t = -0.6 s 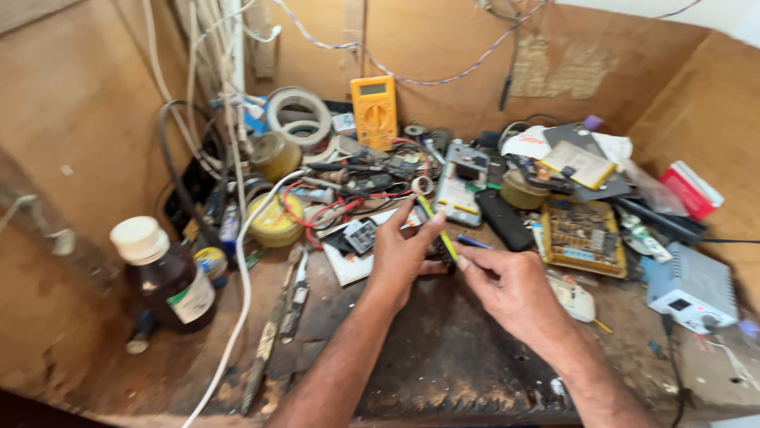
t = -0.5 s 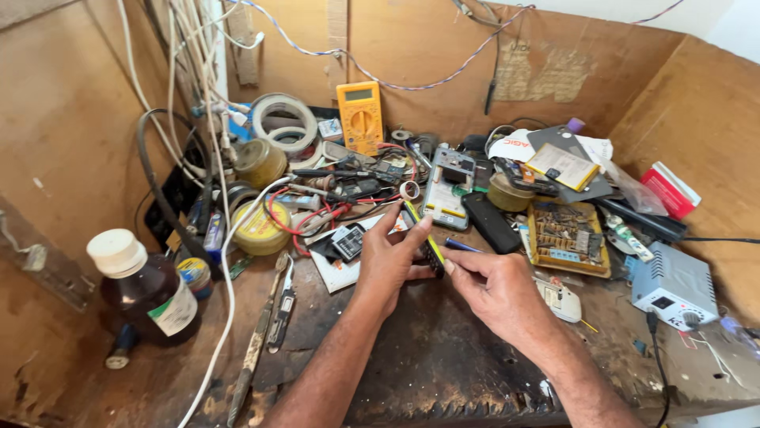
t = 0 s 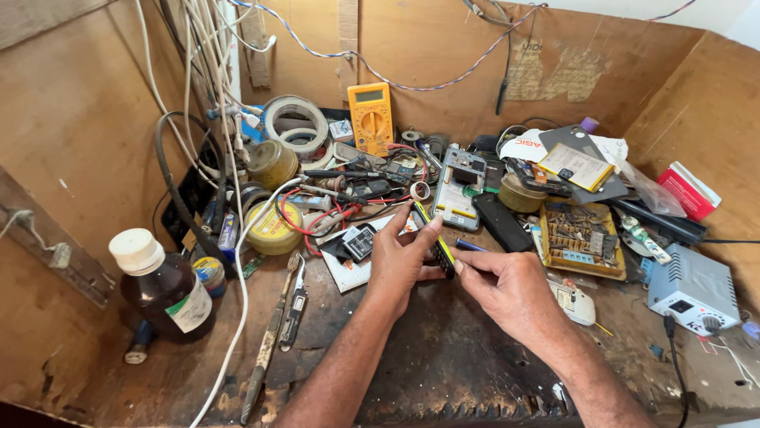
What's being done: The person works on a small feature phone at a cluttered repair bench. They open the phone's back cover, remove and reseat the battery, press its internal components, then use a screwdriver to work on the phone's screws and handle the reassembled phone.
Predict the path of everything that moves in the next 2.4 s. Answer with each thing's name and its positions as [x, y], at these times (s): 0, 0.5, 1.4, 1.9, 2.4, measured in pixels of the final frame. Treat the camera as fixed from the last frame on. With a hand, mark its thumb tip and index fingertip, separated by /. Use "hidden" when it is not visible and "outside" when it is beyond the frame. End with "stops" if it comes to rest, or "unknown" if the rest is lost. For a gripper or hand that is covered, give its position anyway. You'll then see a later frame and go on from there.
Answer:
right hand: [461, 270]/[457, 251] [465, 270]/[457, 252] [472, 266]/[466, 252] [468, 268]/[460, 253] [485, 263]/[469, 250]

